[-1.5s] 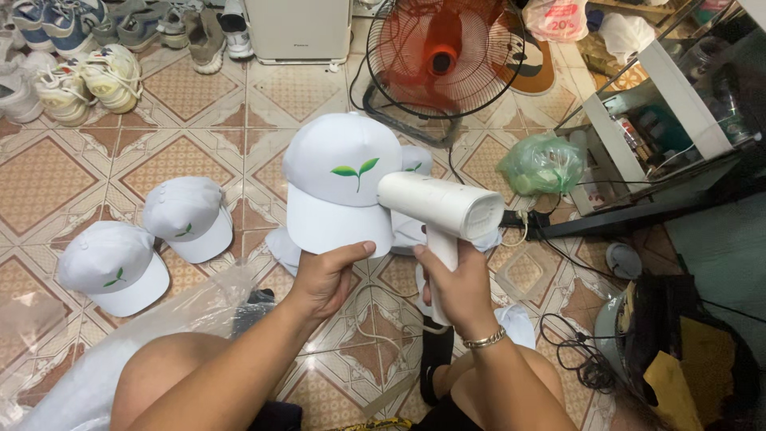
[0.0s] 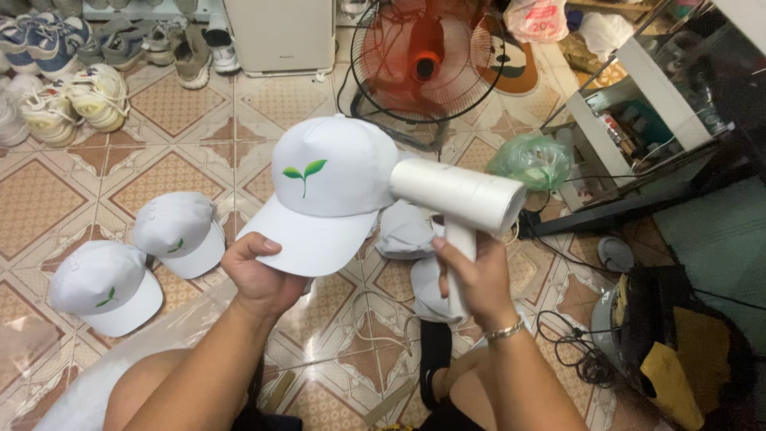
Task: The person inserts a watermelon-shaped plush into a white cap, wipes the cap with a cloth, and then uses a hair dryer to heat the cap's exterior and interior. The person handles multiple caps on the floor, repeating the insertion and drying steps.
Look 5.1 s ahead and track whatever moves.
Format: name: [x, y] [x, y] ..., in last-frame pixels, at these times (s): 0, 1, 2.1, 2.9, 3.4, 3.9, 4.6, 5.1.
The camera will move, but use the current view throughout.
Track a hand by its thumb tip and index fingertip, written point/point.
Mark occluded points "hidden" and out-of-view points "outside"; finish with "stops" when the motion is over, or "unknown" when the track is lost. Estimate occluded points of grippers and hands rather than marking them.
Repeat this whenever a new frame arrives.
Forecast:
white cap with green sprout logo: [323, 192] [324, 195] [321, 190] [410, 220] [393, 236] [379, 247] [336, 208] [340, 209]
white handheld dryer: [457, 201] [455, 201] [455, 200] [534, 187] [510, 195] [474, 206] [420, 230] [425, 225]
watermelon plush: hidden hidden hidden [365, 175] [340, 200] [334, 203] [291, 176] [300, 177]
left hand: [266, 244]/[303, 197] [272, 242]/[304, 198] [268, 246]/[303, 195] [365, 330]/[367, 264] [364, 274]/[371, 266] [336, 230]/[345, 248] [312, 209]/[306, 226] [322, 212]/[316, 227]
right hand: [433, 246]/[437, 233] [436, 246]/[445, 233] [431, 245]/[436, 234] [514, 212]/[494, 210] [484, 221]/[471, 218] [451, 239]/[446, 230] [413, 271]/[418, 247] [411, 269]/[417, 248]

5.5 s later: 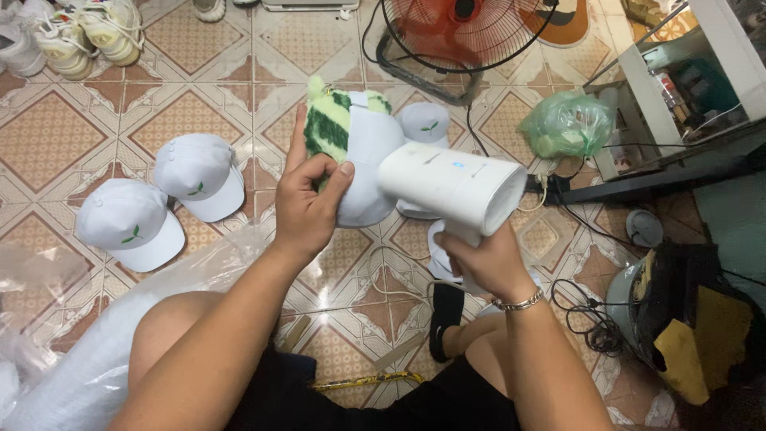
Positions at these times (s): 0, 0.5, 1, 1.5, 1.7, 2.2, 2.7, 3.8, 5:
white handheld dryer: [452, 192] [439, 199] [442, 197] [438, 204] [453, 189] [450, 195] [473, 181] [428, 224] [455, 192]
watermelon plush: [328, 122] [329, 125] [329, 128] [330, 132] [328, 129] [327, 130] [327, 128] [316, 127] [311, 125]
left hand: [349, 166]/[341, 183] [348, 171]/[342, 189] [347, 171]/[339, 189] [347, 175]/[343, 194] [345, 173]/[337, 193] [338, 175]/[332, 194] [338, 173]/[332, 191] [328, 162]/[321, 186] [328, 163]/[325, 185]
right hand: [438, 243]/[443, 217] [436, 247]/[444, 218] [432, 249]/[436, 224] [436, 245]/[442, 219] [442, 239]/[448, 211] [447, 240]/[454, 213] [453, 234]/[458, 212] [438, 263]/[443, 223] [440, 241]/[448, 218]

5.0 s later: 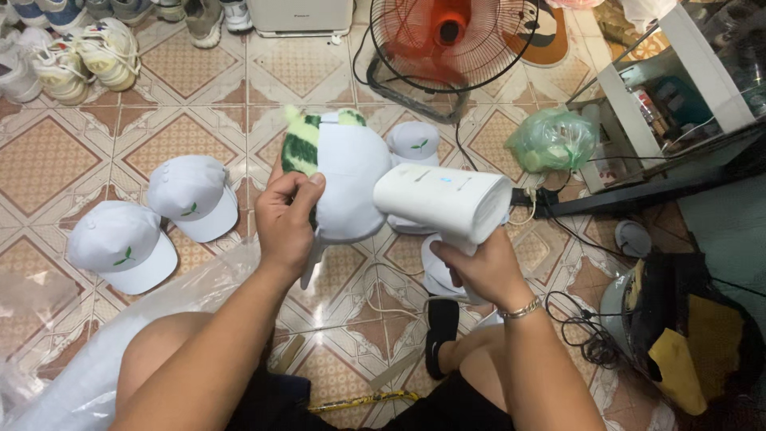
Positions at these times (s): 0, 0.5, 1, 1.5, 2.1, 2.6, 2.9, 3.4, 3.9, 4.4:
white cap with green sprout logo: [348, 181] [351, 194] [367, 203] [358, 206] [354, 202] [356, 203] [361, 199] [387, 216] [421, 301] [392, 188]
white handheld dryer: [443, 205] [449, 220] [460, 198] [440, 219] [461, 203] [471, 190] [517, 171] [490, 177] [463, 190] [550, 166]
watermelon plush: [302, 146] [314, 148] [337, 160] [335, 163] [324, 155] [321, 154] [348, 103] [346, 140] [346, 304] [329, 212]
left hand: [319, 181]/[316, 203] [318, 183]/[313, 200] [345, 199]/[332, 220] [342, 200]/[333, 218] [323, 193]/[316, 211] [317, 189]/[312, 206] [285, 175]/[311, 164] [277, 177]/[316, 174] [369, 258]/[381, 273] [349, 211]/[346, 180]
right hand: [430, 253]/[437, 230] [450, 258]/[456, 232] [445, 249]/[453, 230] [444, 257]/[452, 228] [458, 249]/[463, 221] [456, 235]/[460, 218] [475, 202]/[473, 204] [454, 215]/[449, 199] [463, 248]/[459, 215] [506, 204]/[510, 195]

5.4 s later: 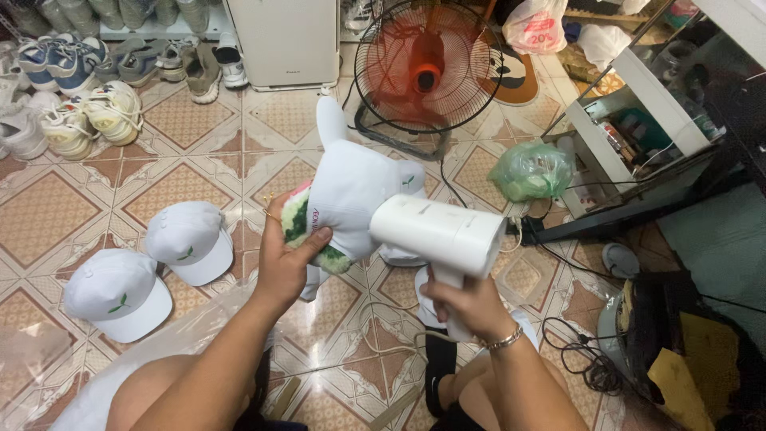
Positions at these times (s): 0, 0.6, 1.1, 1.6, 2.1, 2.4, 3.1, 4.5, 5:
white cap with green sprout logo: [356, 192] [358, 196] [356, 196] [357, 193] [357, 196] [354, 200] [357, 204] [370, 201] [373, 199]
white handheld dryer: [439, 237] [453, 223] [441, 235] [439, 240] [455, 220] [452, 226] [485, 216] [449, 234] [433, 248]
watermelon plush: [304, 221] [312, 222] [308, 222] [309, 219] [305, 222] [303, 224] [301, 233] [340, 218] [341, 220]
left hand: [328, 231]/[305, 191] [336, 235]/[314, 198] [336, 235]/[308, 199] [335, 237]/[309, 200] [332, 237]/[310, 200] [330, 238]/[308, 200] [324, 233]/[310, 203] [340, 250]/[326, 203] [336, 253]/[327, 204]
right hand: [428, 287]/[435, 265] [428, 281]/[435, 265] [430, 286]/[435, 264] [429, 290]/[434, 272] [431, 277]/[438, 262] [437, 277]/[443, 260] [456, 262]/[465, 248] [436, 287]/[443, 271] [435, 296]/[440, 274]

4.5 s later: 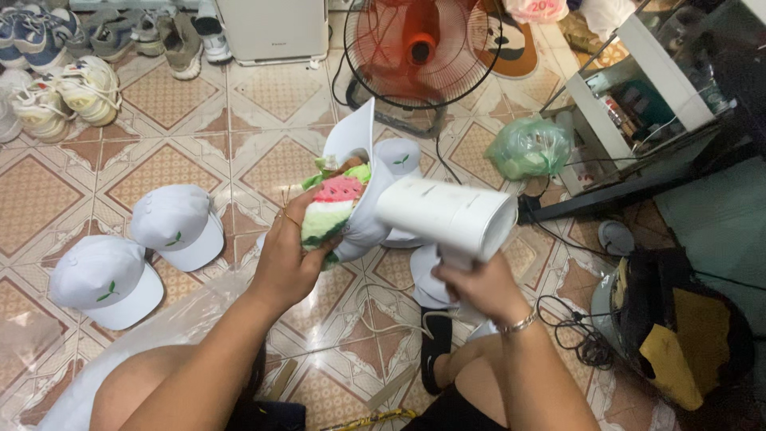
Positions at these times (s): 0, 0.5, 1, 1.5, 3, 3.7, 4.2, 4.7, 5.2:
white cap with green sprout logo: [365, 186] [368, 183] [368, 187] [370, 185] [370, 185] [441, 195] [525, 185] [419, 309] [321, 200]
white handheld dryer: [448, 219] [432, 234] [449, 215] [426, 243] [504, 186] [536, 188] [625, 196] [474, 195] [510, 183]
watermelon plush: [334, 204] [335, 206] [333, 204] [334, 207] [307, 208] [429, 294] [496, 278] hidden hidden
left hand: [335, 237]/[318, 188] [330, 240]/[319, 189] [332, 238]/[319, 189] [329, 241]/[317, 192] [333, 228]/[303, 172] [328, 245]/[376, 219] [390, 305]/[403, 284] [313, 219]/[378, 233] [336, 251]/[333, 215]
right hand: [435, 274]/[442, 256] [434, 283]/[439, 260] [438, 276]/[443, 257] [434, 283]/[440, 251] [460, 215]/[467, 213] [495, 216]/[465, 193] [544, 196]/[539, 172] [425, 254]/[432, 224] [469, 210]/[476, 212]

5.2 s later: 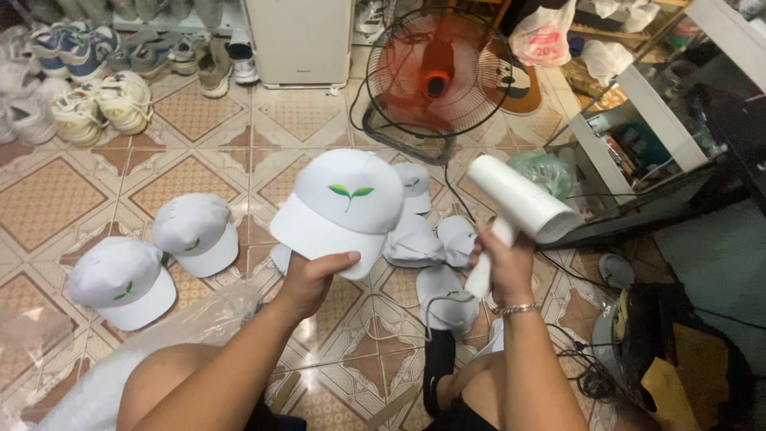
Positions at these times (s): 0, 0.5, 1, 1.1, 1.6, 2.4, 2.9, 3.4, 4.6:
white cap with green sprout logo: [340, 210] [338, 199] [339, 205] [338, 203] [338, 204] [333, 200] [330, 202] [346, 208] [358, 202]
white handheld dryer: [518, 204] [441, 213] [448, 213] [442, 219] [447, 212] [434, 227] [440, 227] [461, 218] [489, 217]
left hand: [351, 258]/[349, 225] [369, 257]/[363, 237] [374, 265]/[368, 246] [371, 261]/[365, 241] [369, 266]/[362, 244] [359, 262]/[354, 239] [353, 258]/[351, 234] [361, 271]/[356, 246] [342, 272]/[348, 240]
right hand: [478, 227]/[484, 230] [413, 246]/[423, 242] [419, 245]/[428, 245] [413, 250]/[424, 250] [418, 243]/[426, 243] [409, 263]/[417, 255] [410, 260]/[419, 259] [431, 254]/[441, 256] [460, 255]/[472, 247]

